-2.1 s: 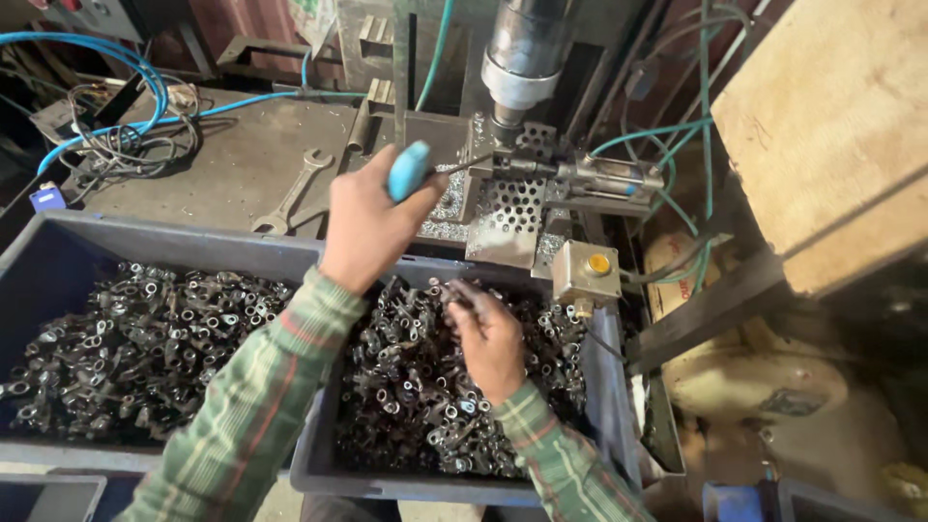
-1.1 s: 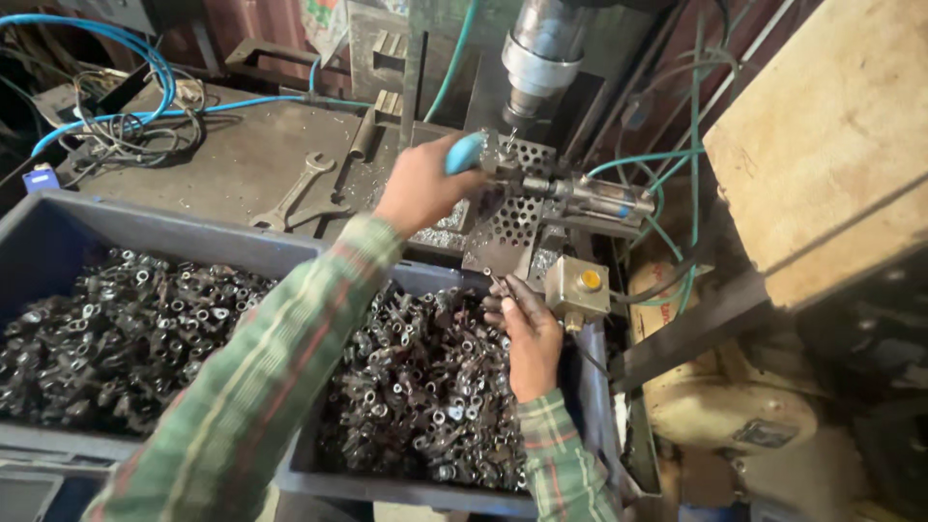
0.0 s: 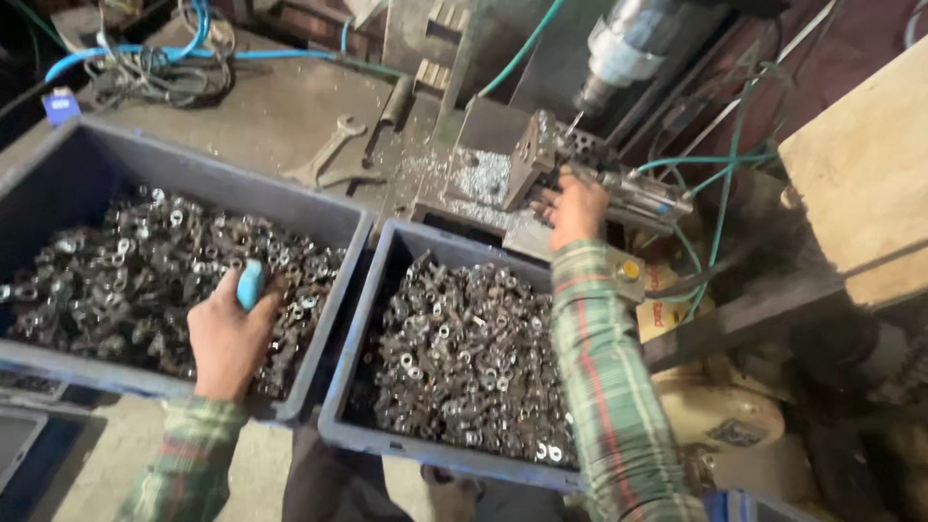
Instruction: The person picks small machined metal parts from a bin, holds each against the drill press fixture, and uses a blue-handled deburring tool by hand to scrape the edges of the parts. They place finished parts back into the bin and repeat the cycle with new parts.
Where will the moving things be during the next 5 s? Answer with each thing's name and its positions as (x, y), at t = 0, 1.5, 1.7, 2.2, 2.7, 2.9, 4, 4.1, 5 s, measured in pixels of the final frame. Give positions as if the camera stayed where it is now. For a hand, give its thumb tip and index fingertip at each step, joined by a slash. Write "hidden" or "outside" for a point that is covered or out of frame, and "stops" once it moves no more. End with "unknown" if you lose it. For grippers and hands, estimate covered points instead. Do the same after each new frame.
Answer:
blue-handled deburring tool: (252, 281) hidden hidden hidden hidden hidden (465, 274) (455, 277) (435, 277)
small dark metal part: hidden hidden hidden hidden hidden hidden (503, 258) (500, 267) (442, 323)
left hand: (281, 282)/(254, 292) (293, 324)/(306, 307) (284, 328)/(284, 326) (286, 327)/(311, 305) (302, 327)/(310, 318) (297, 330)/(299, 320) (498, 282)/(490, 266) (490, 283)/(483, 266) (460, 276)/(455, 259)
right hand: (562, 164)/(564, 160) (517, 334)/(530, 313) (514, 335)/(528, 312) (564, 287)/(611, 269) (559, 278)/(603, 287) (553, 285)/(598, 287) (491, 286)/(513, 242) (494, 284)/(510, 247) (440, 327)/(449, 316)

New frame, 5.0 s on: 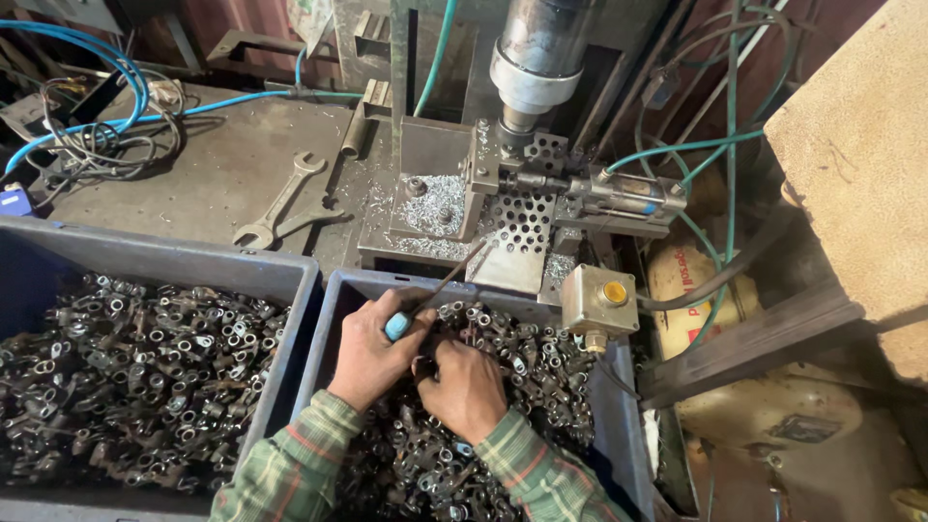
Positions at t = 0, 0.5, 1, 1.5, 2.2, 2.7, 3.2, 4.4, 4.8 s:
blue-handled deburring tool: (402, 322) (416, 297) (510, 177) (531, 170) (529, 164) (530, 162) (527, 164) (251, 377) (251, 372)
small dark metal part: (425, 365) (422, 361) (417, 354) (416, 356) (499, 281) (558, 209) (567, 193) (509, 184) hidden
left hand: (429, 316)/(422, 297) (446, 284)/(433, 270) (488, 184)/(489, 159) (502, 174)/(495, 166) (502, 176)/(494, 158) (503, 172)/(498, 153) (504, 176)/(497, 163) (242, 391)/(250, 358) (243, 409)/(242, 415)
right hand: (423, 372)/(432, 357) (413, 366)/(422, 345) (412, 364)/(420, 356) (410, 365)/(414, 357) (526, 281)/(514, 275) (581, 220)/(575, 213) (586, 196)/(585, 192) (521, 173)/(524, 171) (573, 253)/(583, 245)

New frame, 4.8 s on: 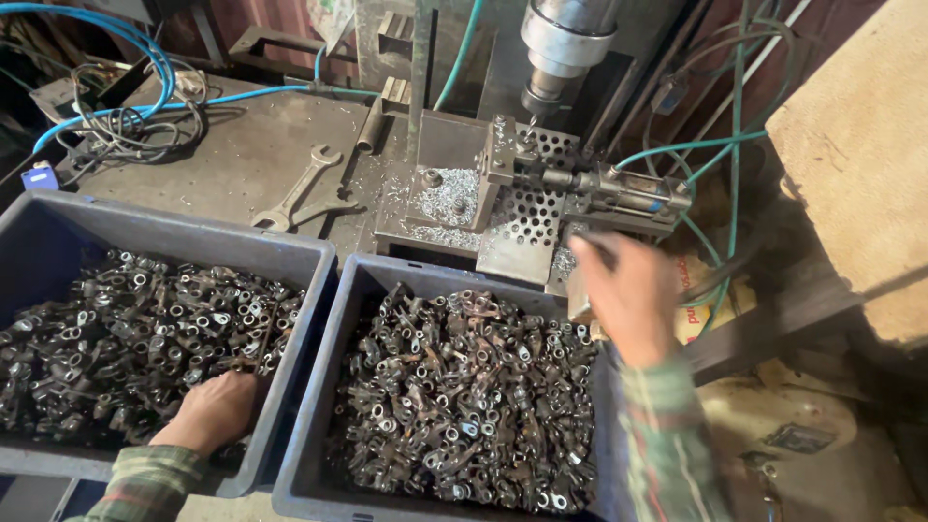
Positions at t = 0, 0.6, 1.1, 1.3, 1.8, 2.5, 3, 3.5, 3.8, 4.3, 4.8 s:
blue-handled deburring tool: (261, 355) (250, 357) (239, 359) (234, 360) (349, 257) (395, 273) (382, 272) (381, 271) (377, 267) (392, 184) (542, 156)
small dark metal part: hidden hidden hidden hidden (418, 260) (453, 306) (437, 348) (436, 349) (436, 349) (430, 345) (429, 340)
left hand: (251, 390)/(250, 397) (237, 385)/(235, 393) (233, 387)/(229, 390) (245, 363)/(241, 344) (402, 261)/(390, 252) (431, 277)/(428, 254) (415, 271)/(422, 251) (413, 269)/(422, 252) (407, 267)/(416, 260) (430, 192)/(425, 190) (525, 175)/(511, 158)
right hand: (580, 248)/(590, 242) (569, 302)/(612, 296) (568, 312)/(607, 288) (556, 304)/(593, 281) (458, 313)/(470, 262) (465, 322)/(465, 301) (437, 357)/(439, 339) (434, 356)/(438, 341) (434, 356)/(436, 339) (426, 352)/(428, 338) (425, 345)/(426, 334)

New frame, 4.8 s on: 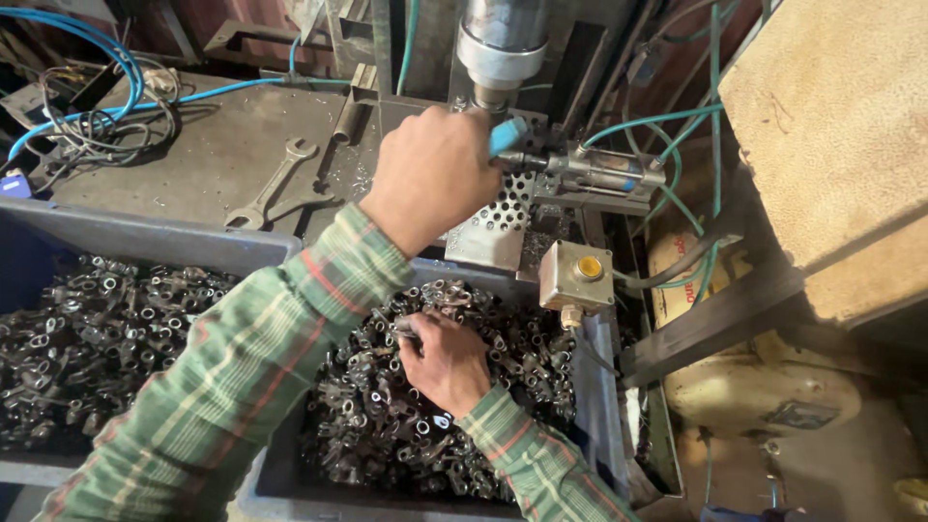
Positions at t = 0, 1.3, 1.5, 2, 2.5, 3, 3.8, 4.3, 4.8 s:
blue-handled deburring tool: (505, 136) (463, 105) (410, 144) (187, 348) (228, 365) (239, 367) hidden hidden (193, 361)
small dark metal part: (407, 332) (547, 192) (539, 175) (495, 167) hidden hidden hidden hidden hidden
left hand: (488, 157)/(473, 141) (480, 132)/(456, 129) (438, 164)/(424, 157) (212, 348)/(196, 333) (218, 407)/(223, 408) (222, 412)/(236, 408) (234, 375)/(249, 369) (242, 400)/(253, 386) (231, 380)/(227, 371)
right hand: (404, 337)/(405, 326) (556, 205)/(555, 184) (548, 182)/(549, 167) (503, 160)/(506, 152) (562, 289)/(585, 271) (576, 271)/(604, 254) (454, 281)/(471, 266) (425, 315)/(434, 300) (417, 322)/(424, 305)

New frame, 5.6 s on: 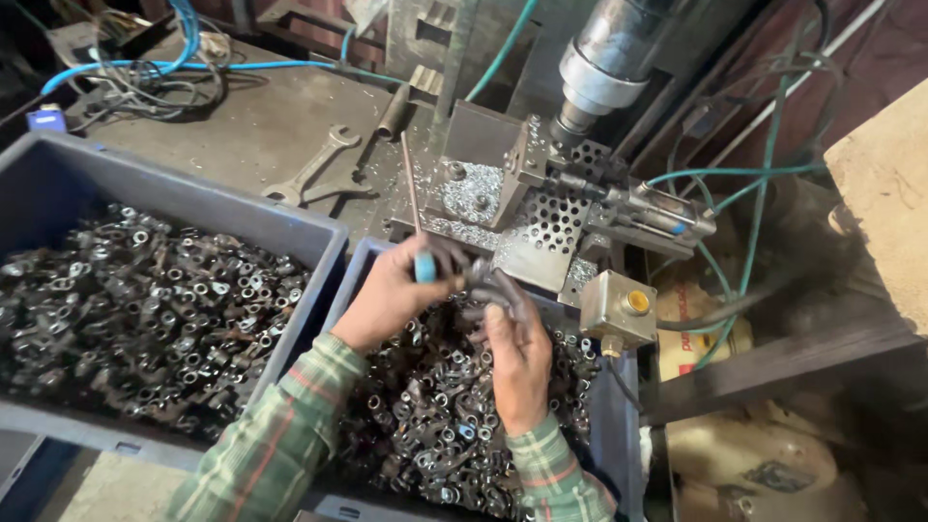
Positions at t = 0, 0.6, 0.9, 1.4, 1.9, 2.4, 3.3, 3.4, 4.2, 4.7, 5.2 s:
blue-handled deburring tool: (425, 262) (415, 274) (412, 275) (403, 266) (537, 156) (575, 139) (276, 193) (256, 228) (262, 265) (251, 264) (264, 239)
small dark metal part: (478, 277) (473, 325) (457, 336) (450, 339) (449, 333) (460, 331) (508, 281) (518, 273) (572, 182) hidden hidden
left hand: (455, 288)/(444, 274) (433, 280)/(417, 210) (436, 273)/(430, 242) (435, 260)/(420, 248) (528, 175)/(521, 157) (546, 155)/(545, 141) (316, 195)/(309, 192) (276, 219)/(265, 213) (286, 297)/(284, 286) (292, 300)/(275, 293) (283, 284)/(285, 277)
right hand: (496, 311)/(499, 274) (464, 333)/(462, 321) (452, 342)/(459, 326) (442, 343)/(450, 332) (441, 340)/(451, 321) (443, 336)/(448, 333) (520, 296)/(519, 273) (527, 289)/(530, 266) (583, 169)/(581, 171) (569, 208)/(566, 189) (562, 227)/(581, 221)

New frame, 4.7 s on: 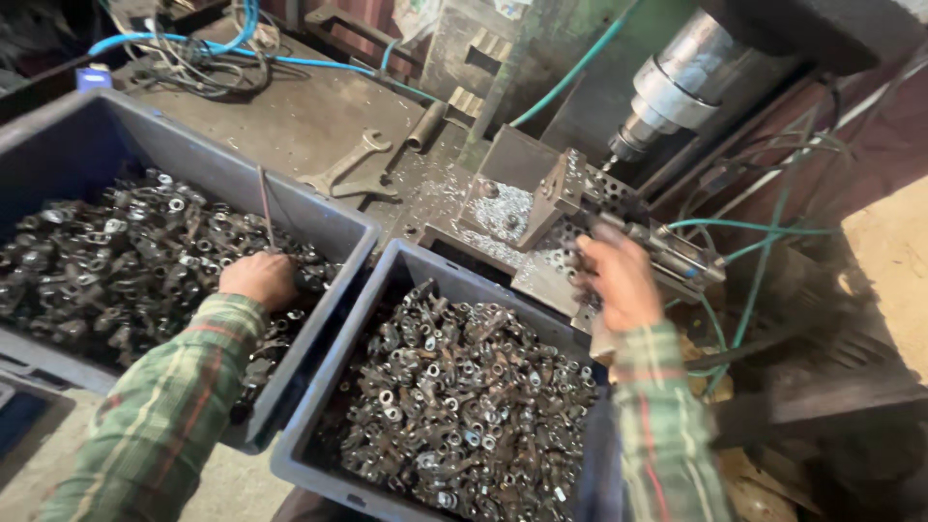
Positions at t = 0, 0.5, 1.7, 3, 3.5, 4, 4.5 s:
blue-handled deburring tool: (271, 249) (287, 227) (386, 189) (462, 248) (436, 238) (398, 240) (396, 245)
small dark metal part: hidden hidden (429, 193) hidden hidden (437, 273) (429, 285)
left hand: (305, 290)/(288, 281) (298, 274)/(300, 267) (427, 210)/(413, 195) (473, 280)/(473, 222) (456, 274)/(442, 200) (428, 262)/(436, 225) (423, 248)/(444, 245)
right hand: (587, 241)/(584, 223) (572, 259)/(590, 256) (486, 321)/(498, 302) (460, 291)/(472, 267) (473, 330)/(486, 299) (461, 346)/(469, 321) (446, 357)/(450, 331)

